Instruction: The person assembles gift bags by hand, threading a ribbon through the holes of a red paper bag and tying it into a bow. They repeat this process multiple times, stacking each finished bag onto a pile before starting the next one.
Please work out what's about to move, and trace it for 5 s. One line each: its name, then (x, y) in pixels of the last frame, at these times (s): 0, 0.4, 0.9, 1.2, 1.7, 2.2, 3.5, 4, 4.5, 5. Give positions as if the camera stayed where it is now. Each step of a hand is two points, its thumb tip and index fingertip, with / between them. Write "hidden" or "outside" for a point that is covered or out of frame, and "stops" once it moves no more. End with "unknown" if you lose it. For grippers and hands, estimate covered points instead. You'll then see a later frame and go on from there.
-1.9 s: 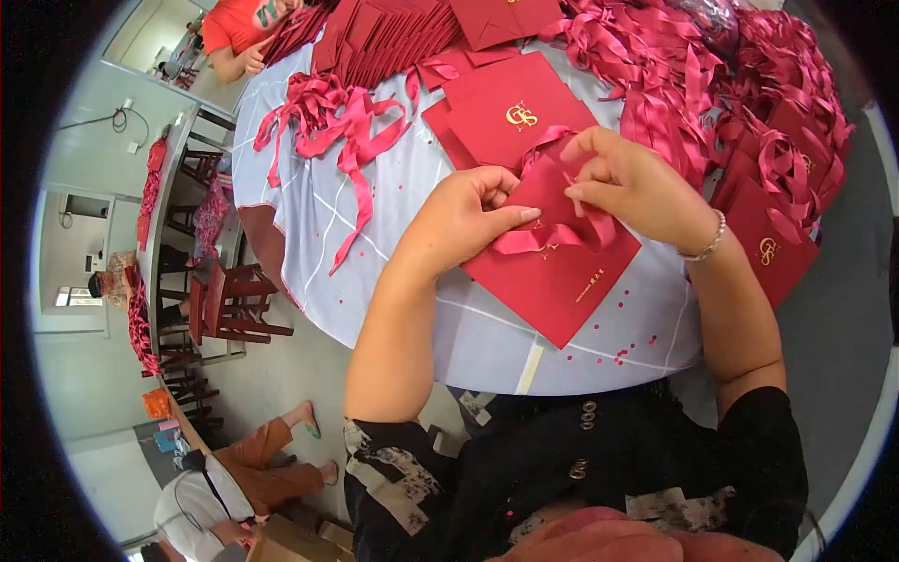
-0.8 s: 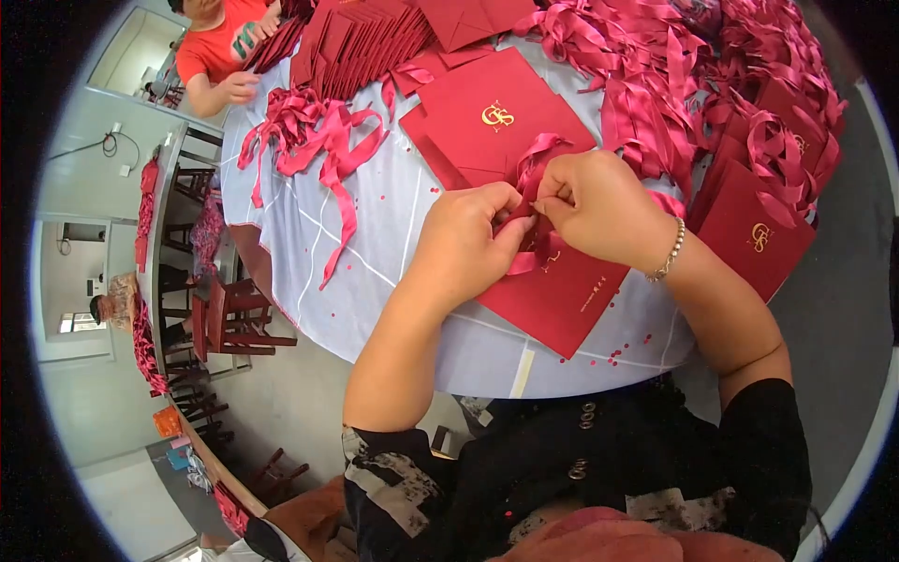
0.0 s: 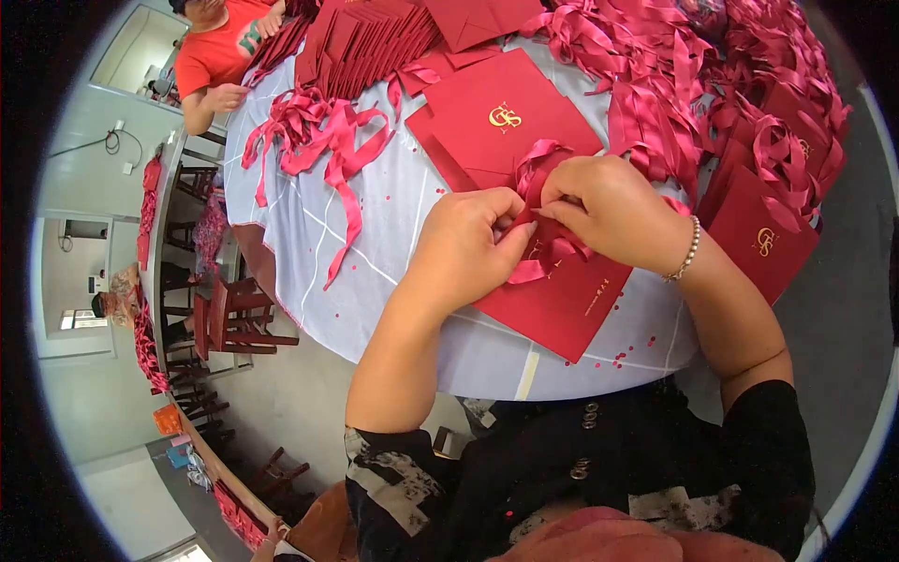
red paper gift bag with gold logo: (555, 274) (555, 273) (555, 288) (560, 295) (566, 317) (568, 303) (578, 305) (758, 274) (740, 280) (769, 289)
pink satin ribbon: (548, 259) (549, 253) (563, 264) (568, 268) (520, 285) (512, 238) (565, 277) (777, 247) (769, 250) (771, 243)
left hand: (525, 228)/(518, 222) (529, 228)/(521, 223) (540, 249)/(531, 240) (542, 232)/(550, 226) (488, 220)/(489, 227) (465, 174)/(465, 178) (569, 292)/(571, 270) (718, 299)/(764, 215) (774, 217)/(787, 173) (765, 272)/(792, 240)
right hand: (550, 209)/(553, 202) (548, 203)/(559, 206) (571, 223)/(554, 205) (573, 227)/(570, 214) (607, 243)/(615, 226) (610, 242)/(610, 231) (597, 245)/(594, 190) (799, 270)/(812, 226) (787, 285)/(796, 248) (800, 299)/(826, 280)

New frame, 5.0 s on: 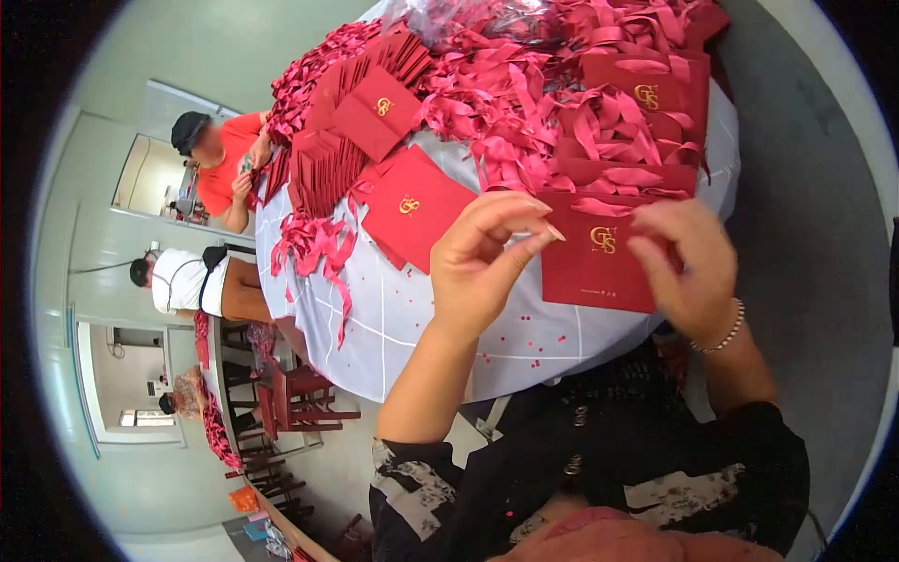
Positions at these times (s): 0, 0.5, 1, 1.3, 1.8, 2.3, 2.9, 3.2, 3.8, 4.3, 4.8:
red paper gift bag with gold logo: (601, 253) (601, 253) (601, 253) (601, 253) (636, 239) (641, 173) (632, 139) (632, 131) (605, 117) (610, 111) (564, 86)
pink satin ribbon: (601, 208) (601, 208) (601, 208) (601, 208) (642, 201) (639, 136) (630, 112) (635, 98) (596, 78) (606, 76) (549, 50)
stack of red gift bags with ribbon handles: (632, 138) (632, 138) (632, 138) (632, 138) (636, 136) (638, 94) (634, 74) (639, 65) (602, 51) (606, 41) (573, 25)
heap of loose pink ribbons: (499, 112) (499, 112) (499, 112) (499, 112) (499, 112) (499, 112) (499, 112) (499, 112) (499, 112) (462, 96) (445, 117)
left hand: (540, 245)/(535, 209) (530, 293)/(521, 268) (536, 287)/(532, 264) (553, 263)/(544, 213) (631, 243)/(583, 169) (640, 157)/(574, 110) (625, 124)/(598, 70) (629, 109)/(602, 62) (586, 82)/(583, 64) (526, 88)/(525, 87) (497, 105)/(501, 84)
right hand: (635, 245)/(645, 212) (562, 284)/(542, 268) (569, 272)/(545, 263) (641, 239)/(629, 221) (654, 222)/(704, 165) (656, 155)/(698, 111) (644, 139)/(671, 91) (651, 111)/(662, 75) (617, 95)/(637, 59) (628, 82)/(643, 50) (571, 58)/(605, 16)

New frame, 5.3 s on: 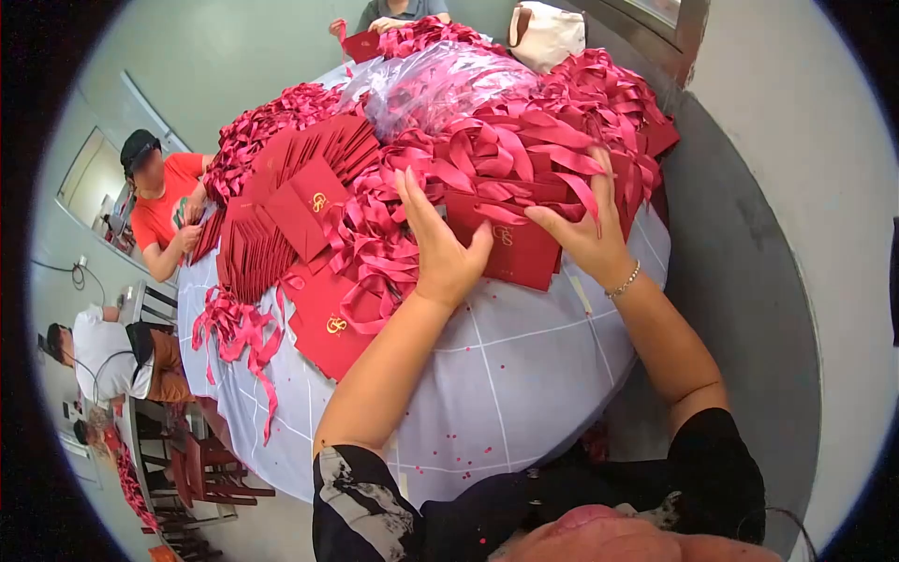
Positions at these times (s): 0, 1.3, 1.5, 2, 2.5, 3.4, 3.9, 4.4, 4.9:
red paper gift bag with gold logo: (503, 239) (487, 215) (480, 226) (481, 232) (471, 225) stops
stack of red gift bags with ribbon handles: (517, 171) (507, 159) (499, 168) (500, 170) (502, 153) stops
red paper gift bag with gold logo: (334, 325) (334, 325) (334, 325) (334, 325) (334, 325) (344, 336) (342, 335) (347, 338) (363, 339)
left hand: (483, 223)/(408, 173) (554, 192)/(518, 122) (547, 208)/(529, 143) (539, 232)/(489, 148) (402, 351)/(393, 316) (315, 359)/(309, 346) (348, 371)/(305, 336) (341, 367)/(301, 336) (337, 362)/(318, 340)
right hand: (527, 219)/(585, 147) (622, 131)/(655, 103) (626, 148)/(644, 126) (632, 177)/(677, 146) outside outside outside outside (326, 479)/(315, 474)

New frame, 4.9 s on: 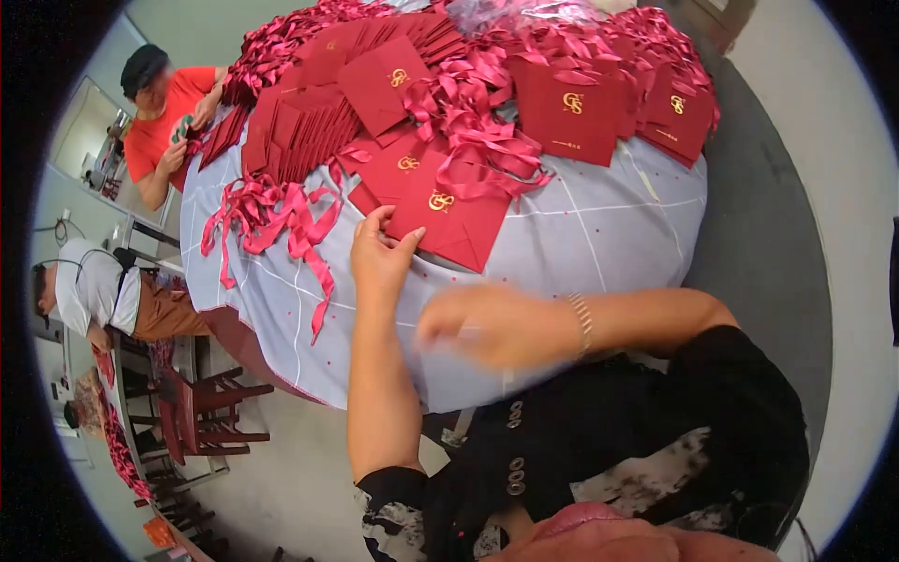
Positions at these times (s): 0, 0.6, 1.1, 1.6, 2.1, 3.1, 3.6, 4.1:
red paper gift bag with gold logo: (447, 209) (451, 214) (461, 243) (474, 244) (470, 245) (467, 246) (480, 248) (481, 245)
pink satin ribbon: hidden (539, 172) (535, 130) (463, 197) (455, 200) (440, 231) (444, 236) (433, 233)
left hand: (418, 232)/(391, 211) (423, 229)/(400, 228) (411, 228)/(405, 234) (438, 253)/(419, 232) (440, 247)/(421, 227) (436, 248)/(415, 230) (441, 249)/(432, 229) (430, 241)/(428, 223)
right hand: (446, 347)/(428, 344) (566, 166)/(560, 157) (572, 124)/(557, 107) (472, 213)/(451, 208) (460, 211)/(456, 211) (441, 234)/(450, 233) (449, 236)/(461, 235) (442, 234)/(453, 232)

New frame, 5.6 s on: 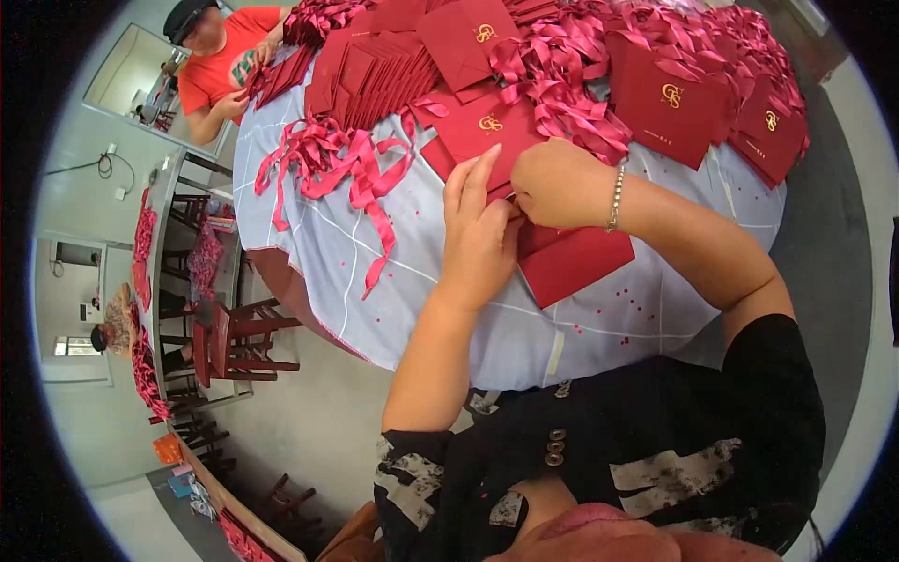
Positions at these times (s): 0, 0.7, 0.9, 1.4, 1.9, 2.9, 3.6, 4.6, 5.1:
pink satin ribbon: (511, 201) (522, 221) (525, 212) (553, 223) (571, 188) (558, 206) (545, 207) (542, 216) (581, 214)
left hand: (513, 220)/(509, 213) (500, 208)/(499, 189) (526, 203)/(523, 185) (553, 212)/(546, 211) (541, 198)/(532, 203) (566, 254)/(532, 198) (536, 201)/(521, 198) (532, 203)/(527, 195) (558, 218)/(549, 208)
right hand: (529, 196)/(540, 200) (555, 246)/(549, 226) (551, 238)/(550, 225) (588, 211)/(575, 200) (632, 157)/(624, 132) (565, 144)/(549, 142) (557, 180)/(554, 184) (550, 197)/(552, 187) (565, 177)/(572, 170)

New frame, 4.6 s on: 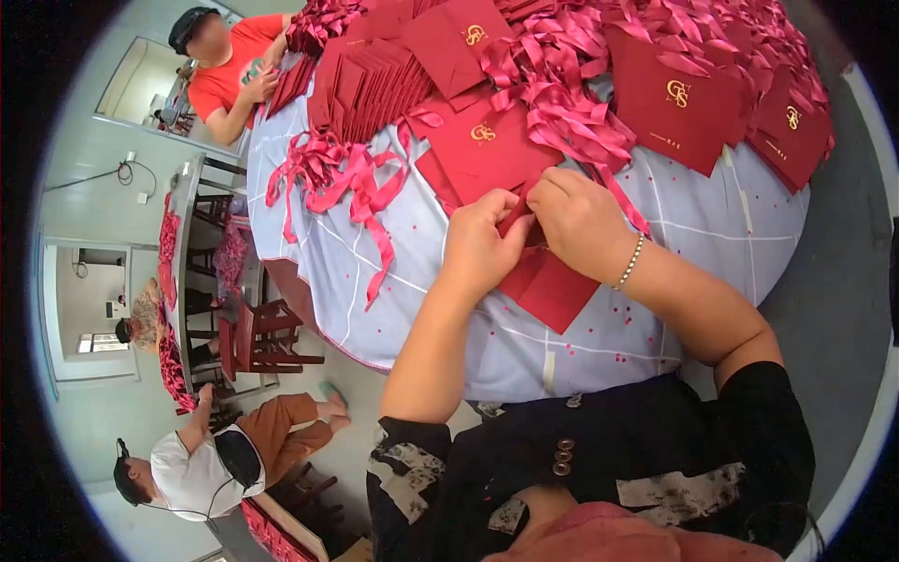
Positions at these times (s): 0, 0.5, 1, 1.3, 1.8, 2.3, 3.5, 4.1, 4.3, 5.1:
red paper gift bag with gold logo: (551, 264) (558, 277) (558, 287) (566, 292) (552, 251) (572, 253) (562, 241) (557, 244) (562, 250) (566, 243)
pink satin ribbon: (534, 232) (572, 233) (571, 260) (561, 196) (490, 226) (506, 228) hidden hidden hidden hidden
pink satin ribbon: hidden hidden hidden hidden hidden (625, 199) (565, 232) (541, 187) (522, 204) (544, 187)
left hand: (524, 219)/(518, 211) (546, 238)/(538, 226) (536, 256)/(533, 253) (551, 251)/(550, 248) (472, 212)/(489, 209) (464, 177)/(467, 204) (517, 223)/(511, 199) (519, 237)/(514, 192) (529, 242)/(525, 194) (529, 231)/(526, 199)
right hand: (540, 213)/(541, 203) (551, 195)/(559, 186) (551, 225)/(556, 223) (544, 121)/(539, 132) (549, 187)/(531, 213) (605, 169)/(627, 163) (585, 216)/(569, 177) (560, 200)/(558, 192) (546, 216)/(546, 205) (557, 201)/(558, 194)

